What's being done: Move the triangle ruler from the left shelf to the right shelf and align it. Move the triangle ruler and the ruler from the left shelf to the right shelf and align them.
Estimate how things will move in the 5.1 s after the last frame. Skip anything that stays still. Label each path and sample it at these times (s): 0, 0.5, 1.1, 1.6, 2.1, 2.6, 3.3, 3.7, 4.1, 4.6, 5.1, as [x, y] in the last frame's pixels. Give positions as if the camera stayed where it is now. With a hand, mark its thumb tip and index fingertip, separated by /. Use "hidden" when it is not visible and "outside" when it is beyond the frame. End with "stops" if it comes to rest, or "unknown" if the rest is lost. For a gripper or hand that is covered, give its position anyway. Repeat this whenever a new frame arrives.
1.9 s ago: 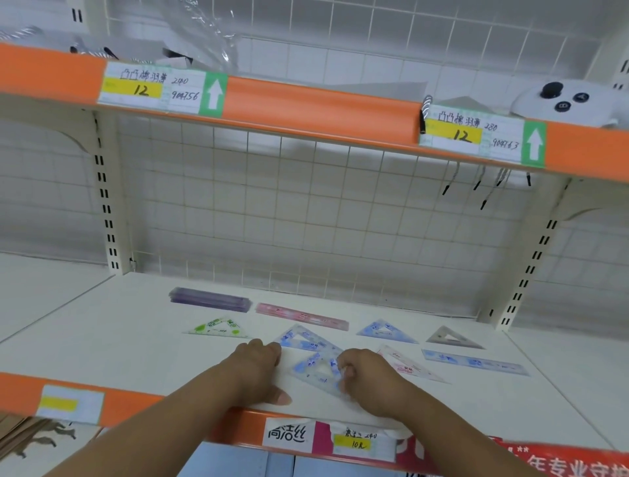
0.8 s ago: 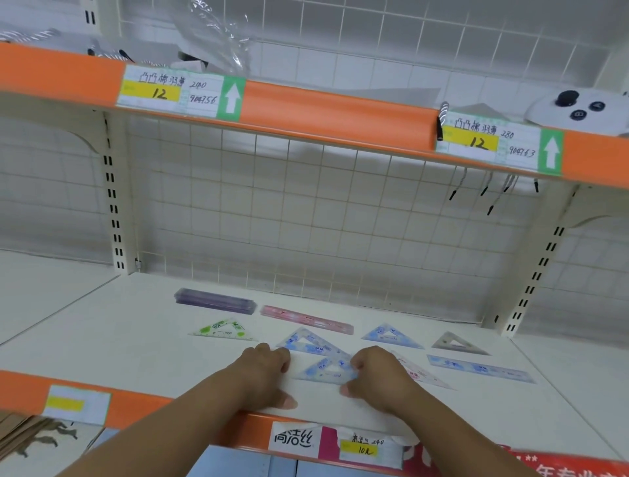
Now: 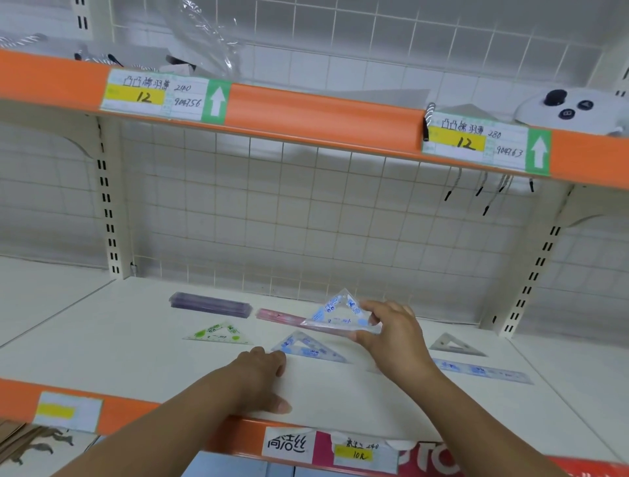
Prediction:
small blue patterned triangle ruler: [342, 313] [387, 312] [387, 334] [386, 334] [387, 334] [378, 339] [360, 350] hidden hidden hidden hidden
left hand: [291, 405]/[283, 372] [288, 405]/[279, 372] [287, 406]/[276, 372] [286, 406]/[277, 372] [286, 405]/[276, 370] [297, 382]/[276, 369] [86, 384]/[73, 373] outside outside outside outside
right hand: [348, 324]/[358, 295] [395, 326]/[400, 304] [392, 344]/[394, 327] [392, 345]/[395, 329] [392, 343]/[400, 332] [356, 347]/[362, 348] [138, 363]/[157, 362] outside outside outside outside

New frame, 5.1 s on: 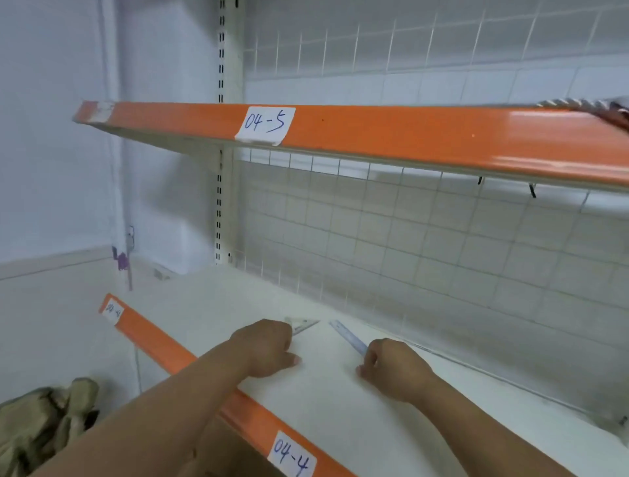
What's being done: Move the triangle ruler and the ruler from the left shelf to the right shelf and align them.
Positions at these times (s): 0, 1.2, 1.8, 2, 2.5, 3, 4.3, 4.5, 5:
clear gray triangle ruler: [300, 325] [305, 325] [288, 339] [291, 337] [294, 335] [314, 337] outside outside hidden
clear blue patterned straight ruler: [350, 337] [358, 352] [358, 360] [362, 357] [354, 364] [368, 377] hidden hidden hidden
left hand: [301, 354]/[293, 339] [305, 330]/[296, 318] [297, 345]/[291, 320] [287, 336]/[294, 322] [292, 349]/[294, 322] [305, 348]/[309, 324] outside outside unknown
right hand: [363, 364]/[369, 364] [378, 363]/[387, 363] [378, 372]/[390, 378] [384, 375]/[391, 375] [388, 380]/[392, 381] [402, 407]/[407, 385] unknown

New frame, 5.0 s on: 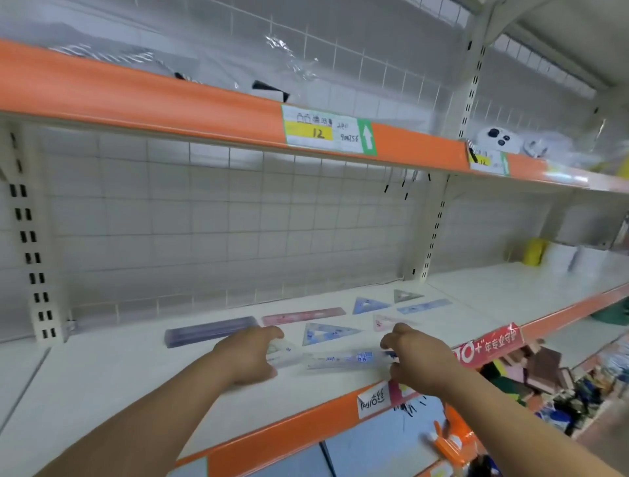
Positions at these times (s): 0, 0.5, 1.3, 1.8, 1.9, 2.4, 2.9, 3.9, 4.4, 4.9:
clear gray triangle ruler: [283, 353] [316, 339] [370, 358] [363, 361] stops
clear blue patterned straight ruler: [349, 359] [376, 338] [433, 336] [434, 338] [435, 338] [434, 335] [435, 332] [430, 328] [433, 306] [423, 305]
left hand: [274, 369]/[285, 335] [318, 351]/[317, 317] [382, 365]/[365, 337] [360, 382]/[333, 363] [360, 382]/[333, 364] [359, 384]/[336, 366] [361, 382]/[335, 364] [378, 370]/[344, 362] [384, 372]/[344, 360] [383, 374]/[341, 358]
right hand: [392, 360]/[379, 342] [408, 332]/[392, 323] [450, 330]/[438, 334] [445, 336]/[443, 330] [445, 337]/[447, 330] [446, 332]/[446, 330] [449, 331]/[424, 325] [445, 328]/[425, 320] [441, 309]/[436, 306] [433, 309]/[420, 303]

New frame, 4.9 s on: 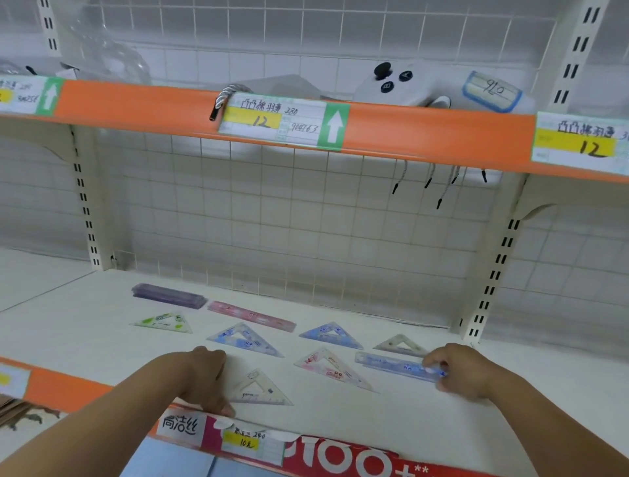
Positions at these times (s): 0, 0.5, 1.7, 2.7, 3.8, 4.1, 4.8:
clear gray triangle ruler: [257, 388] [257, 388] [260, 384] [307, 366] [401, 330] [402, 343] [398, 345]
clear blue patterned straight ruler: [401, 366] [409, 370] [419, 373] stops
left hand: [237, 410]/[223, 368] [236, 411]/[222, 369] [244, 389]/[237, 373] [280, 360]/[283, 371] [313, 394]/[296, 379] stops
right hand: [435, 383]/[418, 365] [442, 388]/[429, 365] [260, 400]/[281, 394] [311, 384]/[322, 380] [418, 337]/[421, 335] [415, 352]/[419, 340] [411, 356]/[418, 353]

